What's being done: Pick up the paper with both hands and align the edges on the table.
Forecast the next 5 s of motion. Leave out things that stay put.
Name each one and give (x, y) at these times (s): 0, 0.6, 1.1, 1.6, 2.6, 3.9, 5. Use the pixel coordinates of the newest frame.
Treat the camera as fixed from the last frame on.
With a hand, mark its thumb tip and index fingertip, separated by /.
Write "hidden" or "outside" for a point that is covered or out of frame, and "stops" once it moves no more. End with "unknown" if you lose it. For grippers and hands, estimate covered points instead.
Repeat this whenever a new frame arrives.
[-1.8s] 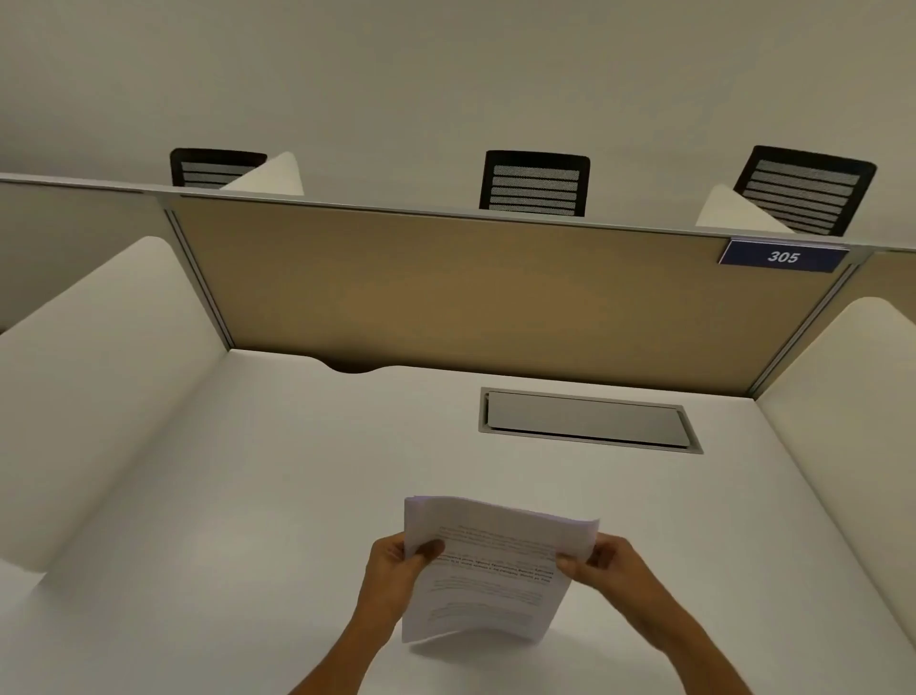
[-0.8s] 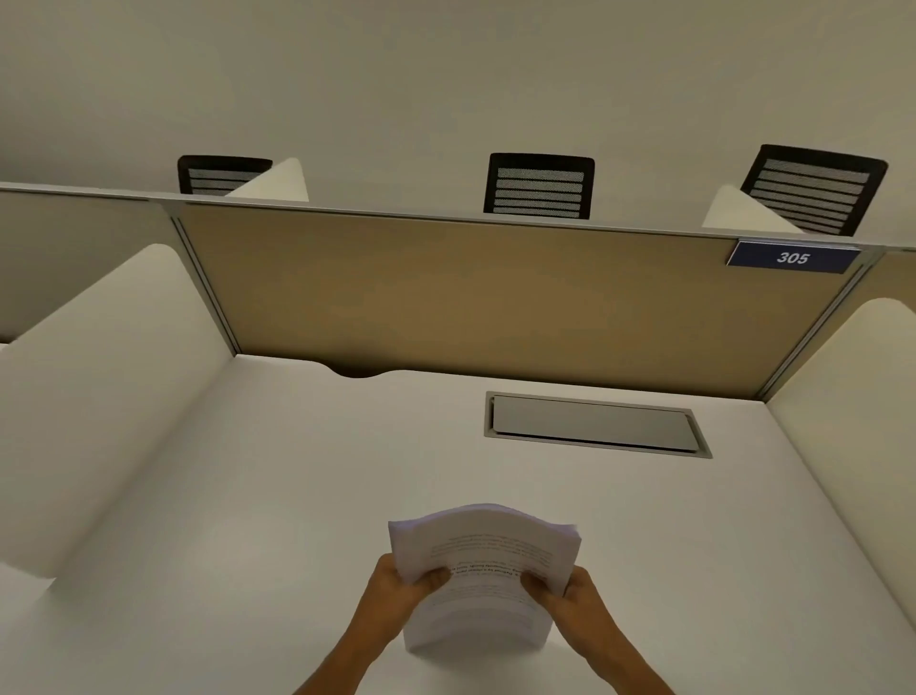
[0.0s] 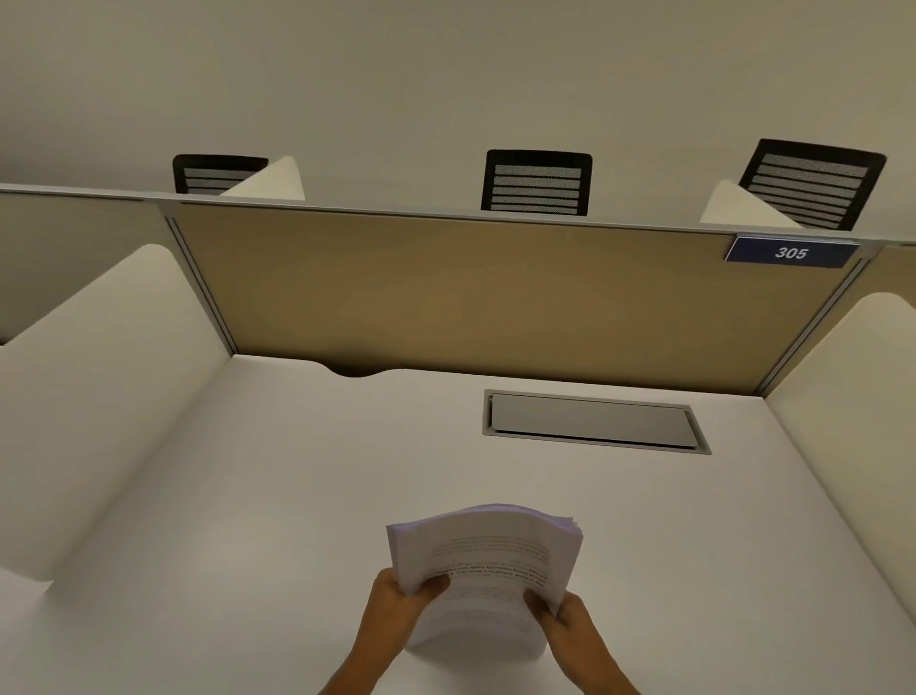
stack of printed white paper: (482, 579) (478, 581) (481, 568) (479, 580) (511, 566) (477, 579) (481, 575)
left hand: (446, 584)/(443, 566) (441, 569)/(438, 560) (438, 553)/(438, 551) (437, 578)/(439, 569) (458, 516)/(460, 520) (400, 568)/(407, 556) (406, 579)/(410, 560)
right hand: (528, 595)/(516, 590) (522, 577)/(513, 587) (528, 571)/(517, 576) (524, 581)/(516, 578) (533, 529)/(529, 529) (552, 575)/(542, 562) (548, 581)/(541, 565)

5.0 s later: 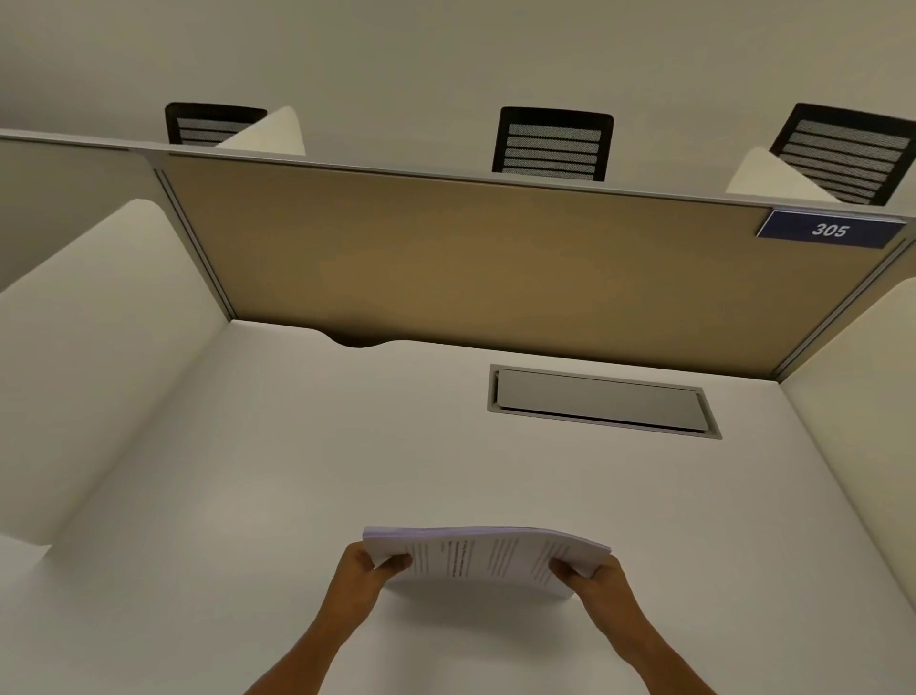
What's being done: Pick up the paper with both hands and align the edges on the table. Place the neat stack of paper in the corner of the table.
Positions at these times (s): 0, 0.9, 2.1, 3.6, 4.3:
stack of printed white paper: (484, 557) (483, 556) (481, 553) (403, 515) (312, 484)
left hand: (408, 560)/(411, 540) (407, 556)/(411, 538) (403, 565)/(404, 549) (353, 475)/(364, 484) (249, 475)/(254, 475)
right hand: (552, 566)/(547, 550) (554, 566)/(549, 547) (558, 561)/(553, 559) (476, 520)/(466, 523) (371, 487)/(360, 481)

